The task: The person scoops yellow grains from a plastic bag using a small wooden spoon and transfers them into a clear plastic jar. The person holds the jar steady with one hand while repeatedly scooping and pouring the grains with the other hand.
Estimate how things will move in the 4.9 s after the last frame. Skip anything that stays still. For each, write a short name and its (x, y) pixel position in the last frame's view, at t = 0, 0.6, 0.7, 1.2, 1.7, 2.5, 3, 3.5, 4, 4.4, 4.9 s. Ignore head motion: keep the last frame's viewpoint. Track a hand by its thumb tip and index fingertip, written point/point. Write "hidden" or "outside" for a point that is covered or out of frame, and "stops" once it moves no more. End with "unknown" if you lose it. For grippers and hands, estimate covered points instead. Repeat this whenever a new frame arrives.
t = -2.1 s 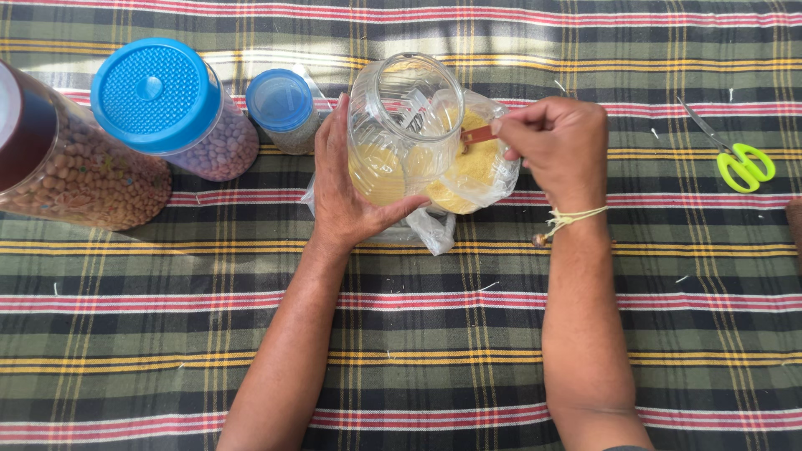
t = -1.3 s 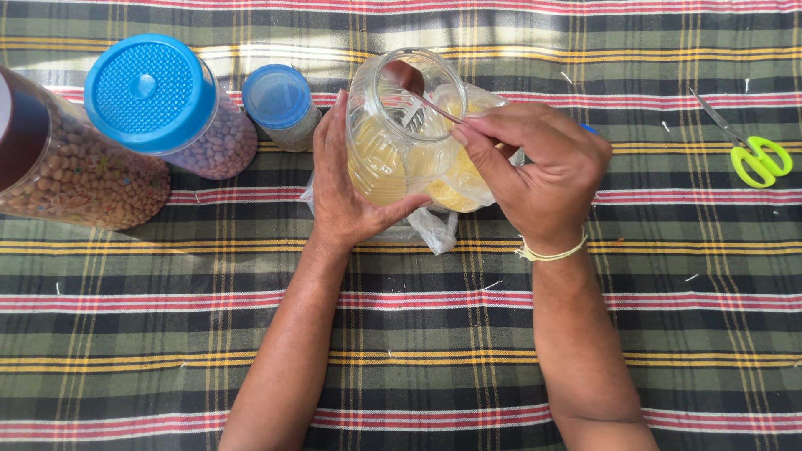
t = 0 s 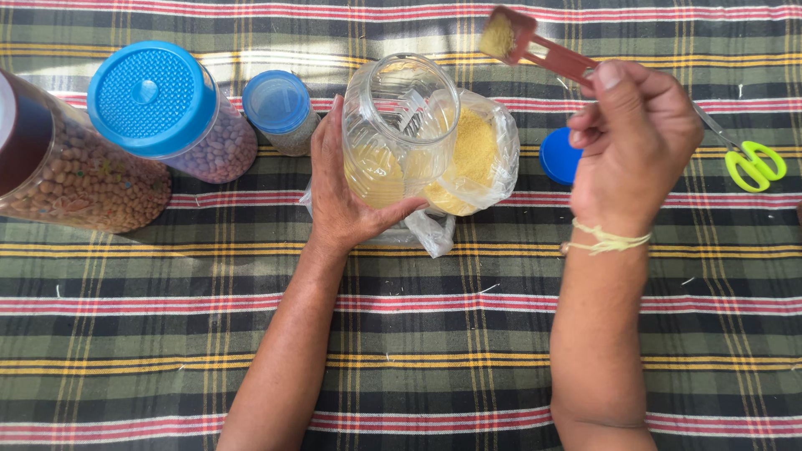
small brown scoop spoon: (545, 53) (513, 116) (488, 130) (500, 118) (490, 76) (463, 137) (531, 82) (495, 78) (462, 136) (514, 101) (459, 87)
right hand: (608, 71)/(607, 78) (547, 105)/(556, 103) (518, 112)/(525, 111) (540, 101)/(547, 106) (552, 90)/(563, 90) (472, 128)/(479, 126) (594, 80)/(597, 83) (549, 98)/(560, 96) (475, 127)/(482, 125) (570, 90)/(573, 95) (509, 105)/(522, 103)

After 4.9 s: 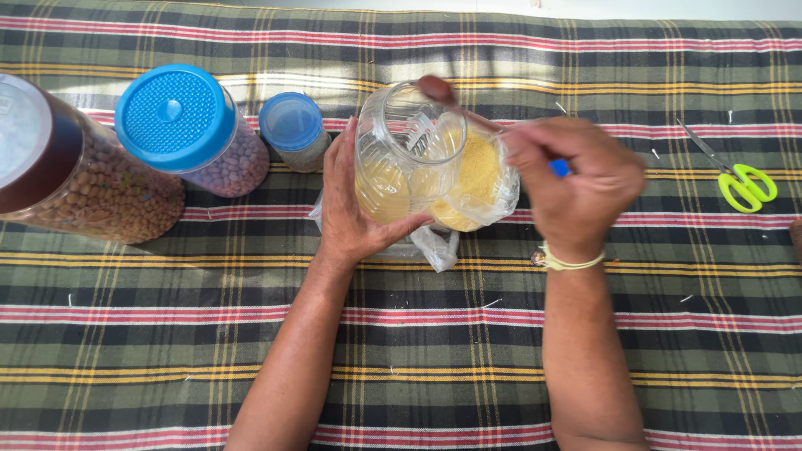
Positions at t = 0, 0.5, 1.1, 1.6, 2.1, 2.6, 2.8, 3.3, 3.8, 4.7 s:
small brown scoop spoon: (466, 113) (474, 151) (504, 128) (443, 132) (470, 146) (510, 130) (526, 107) (516, 109) (471, 163) (444, 135)
clear ribbed plastic jar: (406, 150) (408, 149) (389, 158) (416, 160) (393, 153) (400, 157) (410, 159) stops
left hand: (431, 220)/(354, 126) (432, 221)/(353, 124) (427, 189)/(360, 85) (455, 195)/(392, 97) (428, 184)/(362, 86) (435, 188)/(372, 90) (446, 194)/(385, 95) (444, 191)/(380, 90) stops
right hand: (514, 130)/(526, 128) (486, 145)/(492, 143) (556, 119)/(557, 123) (487, 147)/(501, 145) (489, 137)/(497, 131) (557, 120)/(561, 124) (588, 109)/(594, 110) (575, 116)/(584, 117) (488, 152)/(494, 152) (477, 153)/(488, 154)

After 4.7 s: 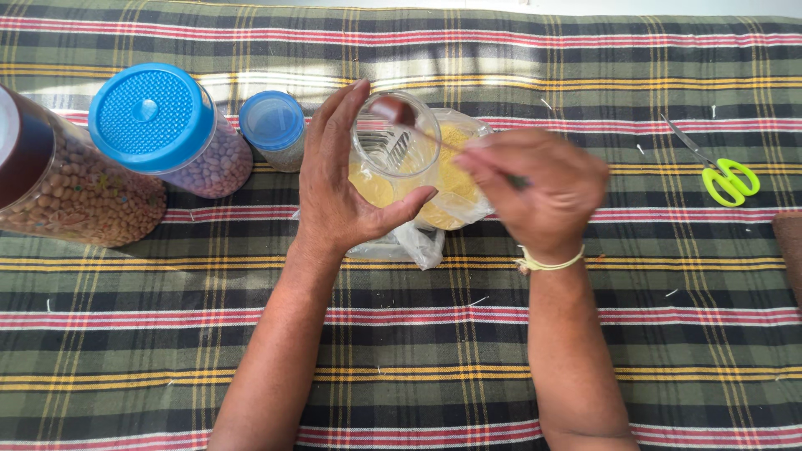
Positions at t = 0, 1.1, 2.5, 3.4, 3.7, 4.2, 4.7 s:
small brown scoop spoon: (429, 134) (494, 132) (483, 137) (481, 138) (455, 155) (518, 91) (492, 102)
clear ribbed plastic jar: (391, 155) (373, 151) (379, 151) stops
left hand: (431, 188)/(363, 86) (412, 176)/(339, 84) (419, 179)/(348, 83) stops
right hand: (462, 152)/(473, 153) (539, 116)/(546, 121) (524, 122)/(530, 126) (516, 129)/(524, 127) (468, 145)/(473, 146) (581, 94)/(582, 96) (546, 113)/(551, 116)

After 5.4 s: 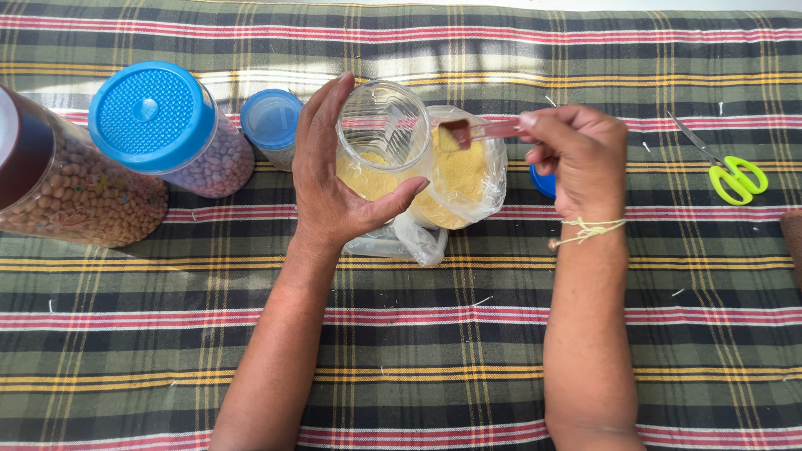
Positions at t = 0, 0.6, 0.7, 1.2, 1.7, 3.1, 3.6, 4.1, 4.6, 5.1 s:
small brown scoop spoon: (485, 129) (423, 125) (467, 104) (471, 139) (489, 128) (490, 131) (410, 138) (460, 147) (499, 121) (422, 125)
right hand: (531, 114)/(537, 118) (462, 155)/(475, 154) (517, 127)/(529, 129) (476, 140)/(481, 140) (537, 114)/(542, 117) (535, 114)/(541, 119) (451, 159)/(464, 157) (481, 139)/(486, 136) (549, 108)/(557, 113) (461, 149)/(475, 147)

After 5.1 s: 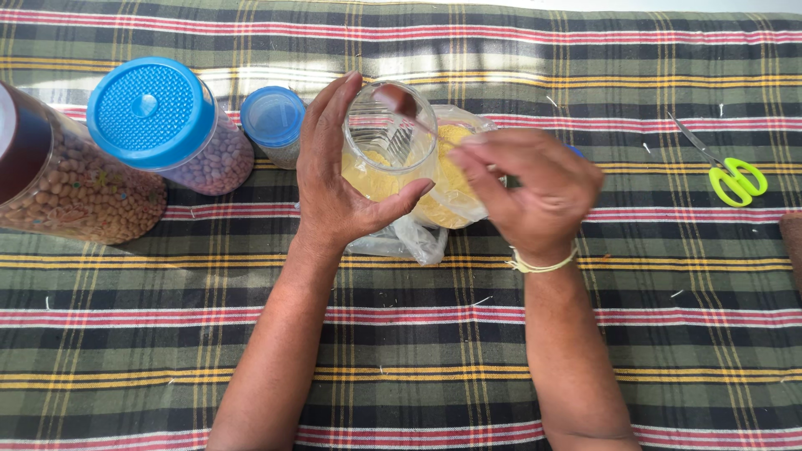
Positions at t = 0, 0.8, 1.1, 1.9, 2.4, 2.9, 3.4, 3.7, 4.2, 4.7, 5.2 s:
small brown scoop spoon: (425, 125) (489, 134) (524, 82) (457, 159) (519, 105) (509, 96) (459, 148) (511, 111) (462, 109) (453, 157) (512, 90)
right hand: (464, 149)/(477, 147) (531, 117)/(538, 120) (587, 94)/(589, 97) (474, 147)/(480, 146) (578, 102)/(582, 104) (559, 113)/(566, 114) (481, 135)/(487, 137) (562, 103)/(568, 106) (507, 130)/(520, 133) (469, 146)/(473, 145) (566, 95)/(569, 99)

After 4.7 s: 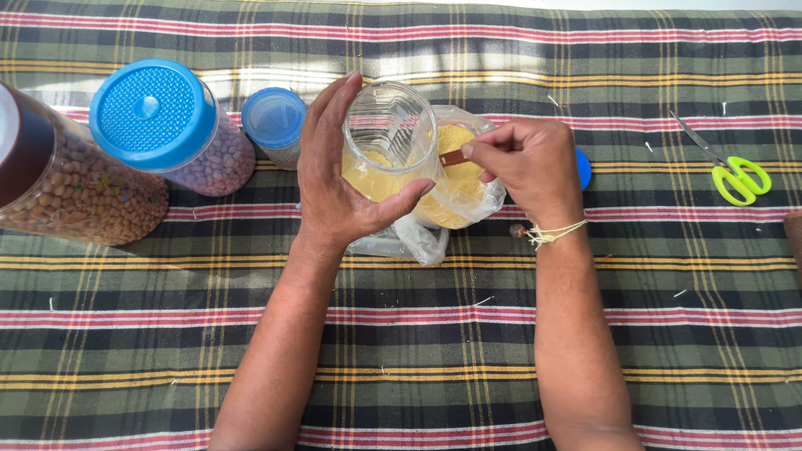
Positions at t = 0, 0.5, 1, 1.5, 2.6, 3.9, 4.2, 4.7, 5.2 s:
small brown scoop spoon: (454, 157) (512, 89) (494, 93) (466, 143) (464, 140) (482, 124) (461, 139) (494, 123) (428, 125)
right hand: (469, 145)/(473, 144) (566, 93)/(569, 97) (538, 110)/(544, 110) (492, 129)/(498, 132) (485, 131)/(492, 130) (521, 117)/(531, 120) (468, 137)/(476, 135) (541, 110)/(548, 116) (472, 150)/(486, 146)

